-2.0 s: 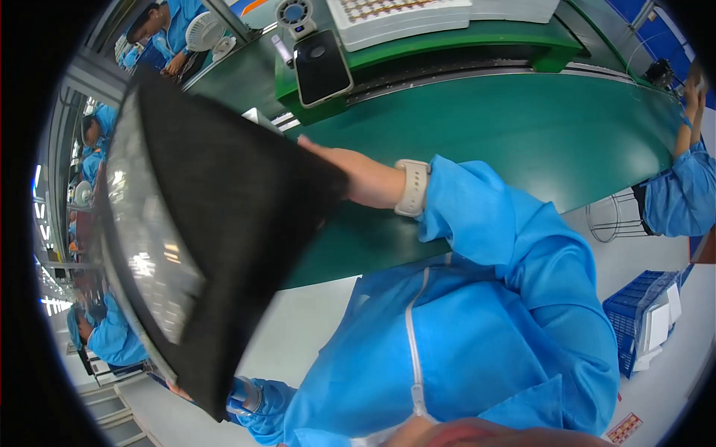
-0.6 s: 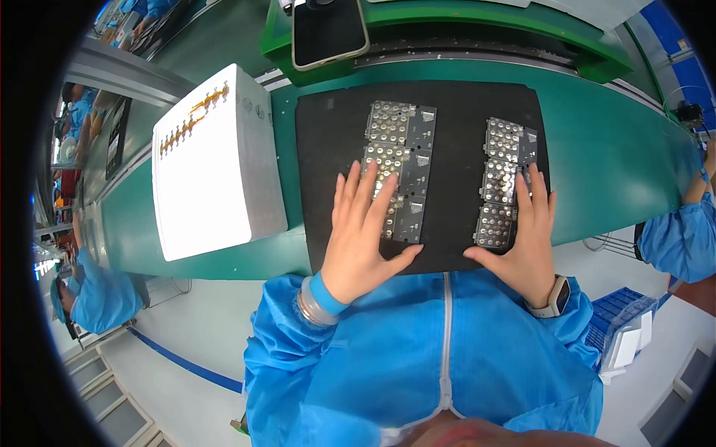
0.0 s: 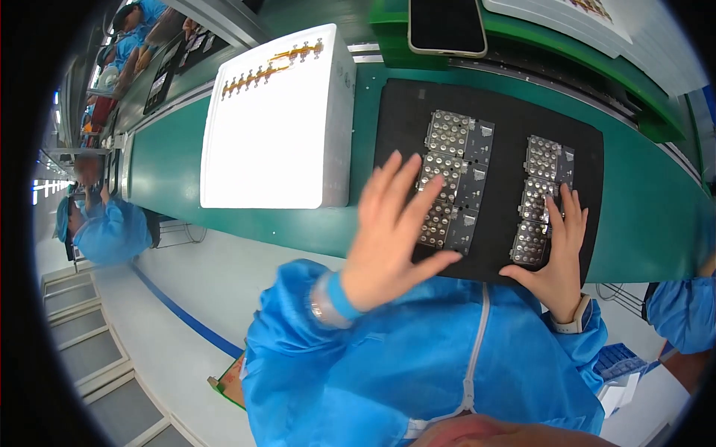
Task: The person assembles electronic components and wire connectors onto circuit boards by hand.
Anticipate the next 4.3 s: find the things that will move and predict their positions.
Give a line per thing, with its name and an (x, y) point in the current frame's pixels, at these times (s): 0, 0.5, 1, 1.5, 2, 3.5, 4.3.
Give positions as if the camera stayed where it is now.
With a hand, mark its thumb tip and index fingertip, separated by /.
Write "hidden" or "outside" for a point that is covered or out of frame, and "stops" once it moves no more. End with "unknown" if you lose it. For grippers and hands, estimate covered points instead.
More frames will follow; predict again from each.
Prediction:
orange flex cable with metal connector: (270, 72) (263, 72) (229, 85) (467, 234) (464, 246) (482, 247) (486, 248)
orange flex cable with metal connector: (258, 76) (252, 74) (229, 85) (466, 235) (463, 262) (502, 259) (484, 269)
orange flex cable with metal connector: (249, 79) (244, 76) (229, 85) (467, 234) (466, 263) (506, 258) (503, 264)
orange flex cable with metal connector: (241, 84) (234, 85) (229, 85) (467, 235) (467, 265) (509, 258) (507, 262)
left hand: (441, 249)/(435, 173) (266, 80)/(266, 68) (225, 84)/(223, 78) (447, 244)/(453, 231) (447, 254)/(456, 239) (430, 261)/(452, 241) (452, 267)/(462, 251)
right hand: (504, 267)/(551, 198) (542, 229)/(567, 193) (555, 219)/(572, 186) (448, 261)/(444, 221) (462, 257)/(459, 253) (487, 253)/(491, 259) (489, 280)/(491, 268)

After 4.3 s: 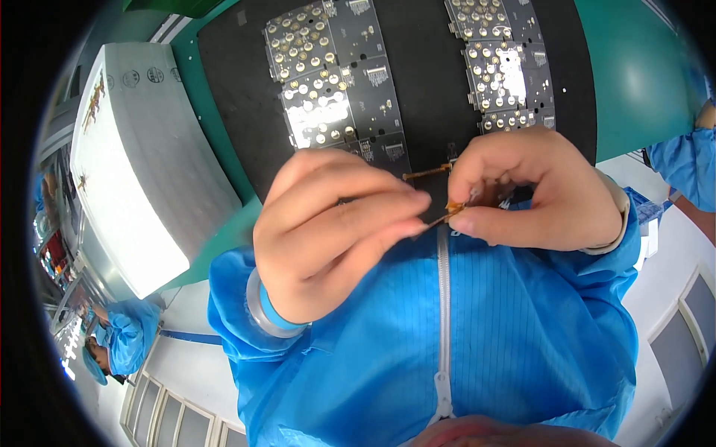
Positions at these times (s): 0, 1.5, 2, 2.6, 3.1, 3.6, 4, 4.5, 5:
orange flex cable with metal connector: (450, 213) (424, 112) (419, 102) stops
orange flex cable with metal connector: (475, 199) (450, 122) (475, 66) (404, 47) (409, 36) (406, 37) stops
orange flex cable with metal connector: (481, 197) (476, 111) (468, 66) (401, 41) (405, 31) (403, 32) outside (500, 75) (566, 36)
left hand: (402, 230)/(405, 206) (359, 156)/(381, 117) (352, 142)/(362, 102) (339, 98)/(342, 64) (347, 100)/(355, 58) (350, 106)/(370, 53) (343, 98)/(372, 46) (434, 106)/(453, 77) (459, 35)/(485, 17)
right hand: (463, 225)/(460, 207) (423, 106)/(442, 118) (473, 101)/(450, 53) (425, 51)/(417, 38) (409, 42)/(415, 31) (409, 44)/(415, 33) outside (491, 102)/(482, 70) (562, 50)/(563, 39)

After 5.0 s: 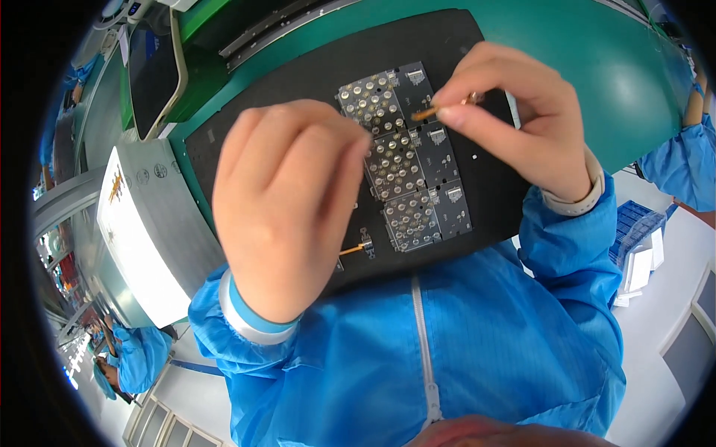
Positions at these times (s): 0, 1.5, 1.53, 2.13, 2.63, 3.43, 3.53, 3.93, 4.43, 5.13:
orange flex cable with metal connector: (444, 107) (456, 100) (457, 100) (463, 100) (451, 89) stops
orange flex cable with metal connector: hidden hidden hidden hidden hidden (116, 230) (117, 226) (108, 245) (407, 265) (457, 217)
left hand: (338, 146)/(343, 132) (395, 153)/(413, 107) (394, 153)/(414, 107) (401, 149)/(420, 105) (404, 139)/(438, 92) (115, 233)/(109, 224) (119, 232)/(113, 224) (103, 258)/(98, 250) (375, 254)/(395, 250) (424, 224)/(432, 211)
right hand: (450, 120)/(445, 110) (458, 110)/(457, 102) (458, 110)/(457, 102) (458, 108)/(456, 99) (489, 44)/(480, 28) (531, 76)/(523, 69) (537, 82)/(529, 74) (533, 111)/(527, 102) (399, 274)/(372, 222) (462, 224)/(466, 215)

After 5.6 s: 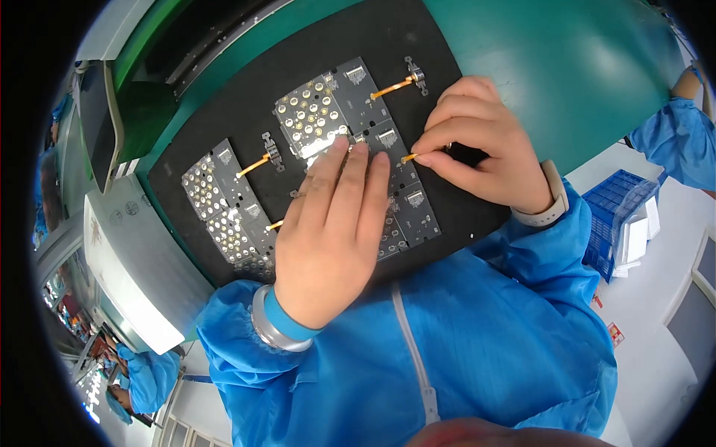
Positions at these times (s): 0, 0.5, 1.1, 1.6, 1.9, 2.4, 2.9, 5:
orange flex cable with metal connector: (423, 153) (420, 158) (420, 158) (435, 148) (443, 138) stops
orange flex cable with metal connector: hidden hidden hidden hidden (90, 300) (105, 252) hidden (442, 209)
left hand: (371, 204)/(377, 162) (369, 200)/(385, 159) (370, 201)/(395, 162) (389, 207)/(415, 156) (185, 255)/(150, 226) (107, 255)/(105, 250) (245, 301)/(238, 277) (386, 241)/(408, 206)
right hand: (427, 154)/(429, 152) (430, 160)/(432, 158) (431, 163)/(430, 157) (443, 146)/(443, 126) (465, 135)/(466, 118) (486, 126)/(483, 118) (389, 250)/(363, 219) (449, 207)/(452, 207)

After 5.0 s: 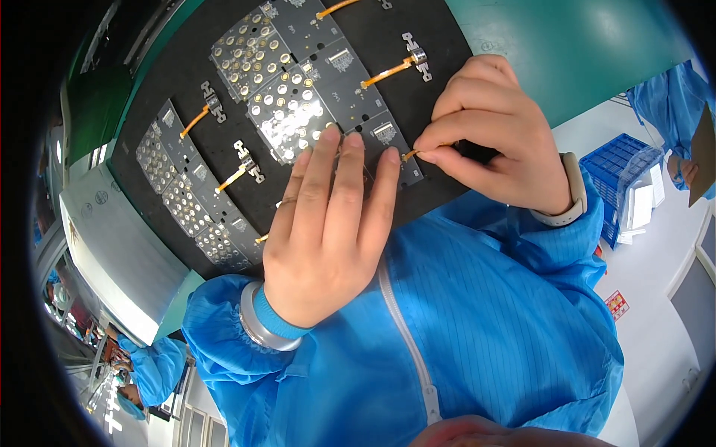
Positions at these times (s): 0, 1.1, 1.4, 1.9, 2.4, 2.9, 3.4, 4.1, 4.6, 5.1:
orange flex cable with metal connector: (421, 150) (423, 150) (422, 148) (422, 151) (438, 140) stops
left hand: (358, 197)/(382, 152) (358, 191)/(388, 153) (358, 190)/(382, 152) (359, 192)/(389, 151) (364, 193)/(400, 146) (357, 174)/(392, 139) (363, 173)/(390, 137) (360, 178)/(393, 144) (352, 174)/(389, 139) (357, 176)/(399, 136)
right hand: (434, 151)/(437, 150) (432, 156)/(433, 149) (432, 156)/(433, 148) (434, 150)/(439, 150) (562, 412)/(600, 431) outside outside outside outside outside

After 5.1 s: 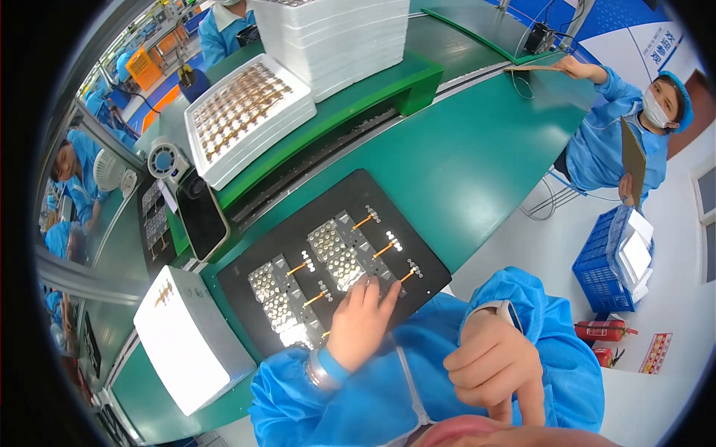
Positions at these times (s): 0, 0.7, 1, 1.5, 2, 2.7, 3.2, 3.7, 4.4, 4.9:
left hand: (378, 309)/(397, 282) (380, 306)/(395, 276) (379, 306)/(395, 276) (381, 305)/(394, 275) (379, 302)/(389, 277) (376, 308)/(384, 283) (376, 303)/(386, 278) (382, 310)/(388, 280) (378, 303)/(387, 276) (292, 312)/(279, 295)
right hand: (492, 428)/outside (504, 442)/outside (510, 441)/outside (503, 445)/outside (536, 446)/outside (470, 288)/(398, 352) (321, 324)/outside (443, 294)/(376, 355) (609, 419)/(600, 431) (455, 210)/(450, 207)

